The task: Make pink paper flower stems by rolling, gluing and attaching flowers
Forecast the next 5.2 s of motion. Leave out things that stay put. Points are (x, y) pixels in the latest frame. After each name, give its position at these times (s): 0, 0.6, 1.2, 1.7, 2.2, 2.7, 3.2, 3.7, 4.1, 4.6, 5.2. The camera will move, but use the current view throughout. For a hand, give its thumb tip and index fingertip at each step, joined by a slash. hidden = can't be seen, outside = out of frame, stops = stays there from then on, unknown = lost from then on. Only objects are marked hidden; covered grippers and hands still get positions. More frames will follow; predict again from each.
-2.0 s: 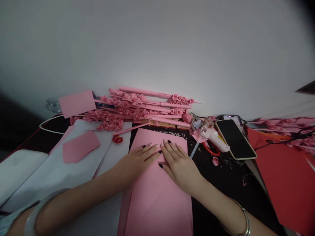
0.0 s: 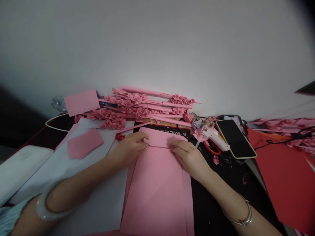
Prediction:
left hand: (146, 144)/(148, 149) (144, 159)/(157, 149) (145, 161)/(160, 152) (141, 160)/(156, 150) (145, 150)/(143, 155) (148, 157)/(159, 155) (150, 159)/(162, 154) (151, 160)/(163, 154) (151, 160)/(164, 155) (142, 161)/(157, 153) (143, 153)/(143, 160)
right hand: (174, 151)/(169, 151) (173, 161)/(164, 149) (173, 162)/(163, 150) (175, 162)/(169, 150) (176, 153)/(176, 155) (175, 151)/(171, 152) (166, 163)/(164, 149) (161, 168)/(163, 149) (161, 167)/(165, 148) (166, 164)/(171, 147) (176, 151)/(175, 150)

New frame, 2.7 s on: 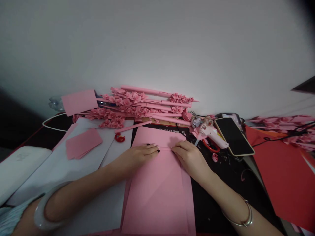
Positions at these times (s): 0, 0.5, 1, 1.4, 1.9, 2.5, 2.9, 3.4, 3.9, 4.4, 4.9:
left hand: (148, 156)/(159, 153) (150, 158)/(161, 153) (150, 159)/(163, 153) (150, 158)/(163, 153) (142, 160)/(156, 152) (143, 151)/(142, 158) (144, 145)/(148, 146) (144, 143)/(149, 143) (139, 148)/(147, 151) (148, 160)/(159, 150) (139, 149)/(139, 156)
right hand: (175, 150)/(170, 150) (166, 161)/(163, 148) (161, 166)/(163, 148) (160, 165)/(164, 147) (166, 162)/(170, 146) (175, 149)/(174, 148) (175, 150)/(172, 147) (175, 147)/(172, 147) (177, 151)/(170, 148) (162, 159)/(161, 146) (176, 148)/(173, 152)

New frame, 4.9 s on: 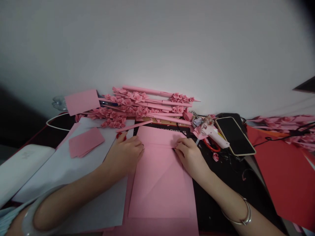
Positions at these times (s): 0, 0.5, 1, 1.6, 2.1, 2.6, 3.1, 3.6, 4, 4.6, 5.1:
pink paper sheet with folded edge: (159, 180) (159, 180) (160, 176) (160, 177) (160, 177) (160, 177) (162, 175) (164, 177) (164, 176) (164, 177) (163, 173)
left hand: (140, 148)/(140, 155) (141, 141)/(146, 142) (141, 144)/(145, 149) (148, 162)/(160, 148) (142, 150)/(144, 153) (142, 143)/(145, 146) (143, 142)/(145, 147) (152, 163)/(160, 151) (144, 160)/(149, 155) (142, 145)/(147, 148) (140, 144)/(146, 147)
right hand: (177, 147)/(174, 151) (178, 146)/(173, 147) (178, 149)/(173, 149) (160, 159)/(160, 146) (177, 149)/(175, 151) (180, 148)/(176, 147) (180, 146)/(175, 149) (164, 164)/(160, 149) (180, 152)/(175, 149) (182, 148)/(177, 147) (181, 147)/(177, 150)

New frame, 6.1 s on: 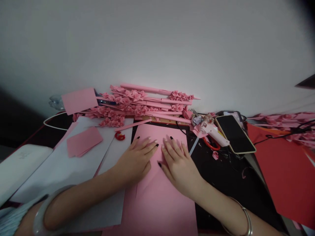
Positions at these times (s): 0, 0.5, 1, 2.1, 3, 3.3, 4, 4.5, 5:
pink paper sheet with folded edge: (161, 171) (162, 171) (162, 171) (162, 168) (160, 164) (160, 163) (160, 163) (160, 163) (161, 161)
left hand: (147, 158)/(159, 147) (142, 147)/(143, 153) (142, 142)/(148, 144) (146, 149)/(145, 153) (142, 141)/(147, 142) (141, 149)/(147, 150) (145, 145)/(144, 151) (145, 142)/(145, 143) (141, 150)/(147, 152)
right hand: (162, 161)/(161, 146) (179, 147)/(177, 151) (181, 146)/(175, 147) (180, 152)/(177, 152) (182, 146)/(177, 145) (181, 152)/(176, 150) (182, 153)/(181, 155) (181, 148)/(179, 147) (180, 152)/(175, 150)

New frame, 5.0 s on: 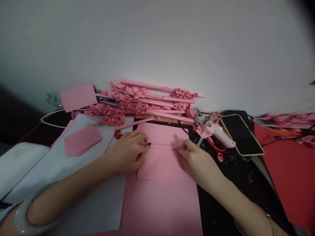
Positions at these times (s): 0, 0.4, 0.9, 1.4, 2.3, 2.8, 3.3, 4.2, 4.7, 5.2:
left hand: (142, 151)/(148, 153) (153, 154)/(157, 151) (145, 145)/(144, 150) (144, 143)/(149, 144) (149, 150)/(153, 148) (147, 146)/(149, 141) (141, 134)/(142, 133) (140, 136)/(144, 131) (147, 142)/(150, 145) (145, 142)/(149, 149)
right hand: (183, 153)/(177, 151) (171, 156)/(165, 147) (183, 150)/(178, 152) (184, 147)/(179, 148) (168, 154)/(164, 143) (171, 154)/(168, 143) (171, 154)/(168, 144) (173, 154)/(168, 143) (175, 149)/(170, 145) (179, 148)/(174, 151)

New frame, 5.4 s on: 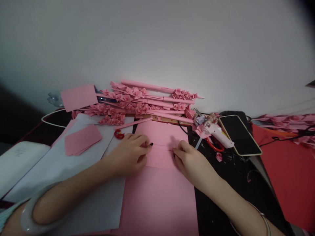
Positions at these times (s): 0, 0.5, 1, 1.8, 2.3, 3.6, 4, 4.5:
left hand: (145, 153)/(152, 153) (146, 149)/(149, 150) (142, 142)/(143, 145) (149, 157)/(158, 152) (143, 144)/(144, 148) (149, 146)/(153, 140) (150, 145)/(147, 150) (150, 148)/(149, 151)
right hand: (175, 154)/(172, 154) (177, 154)/(174, 151) (182, 149)/(180, 149) (168, 159)/(163, 146) (183, 152)/(179, 154) (176, 150)/(169, 147) (176, 151)/(172, 151) (175, 153)/(171, 154)

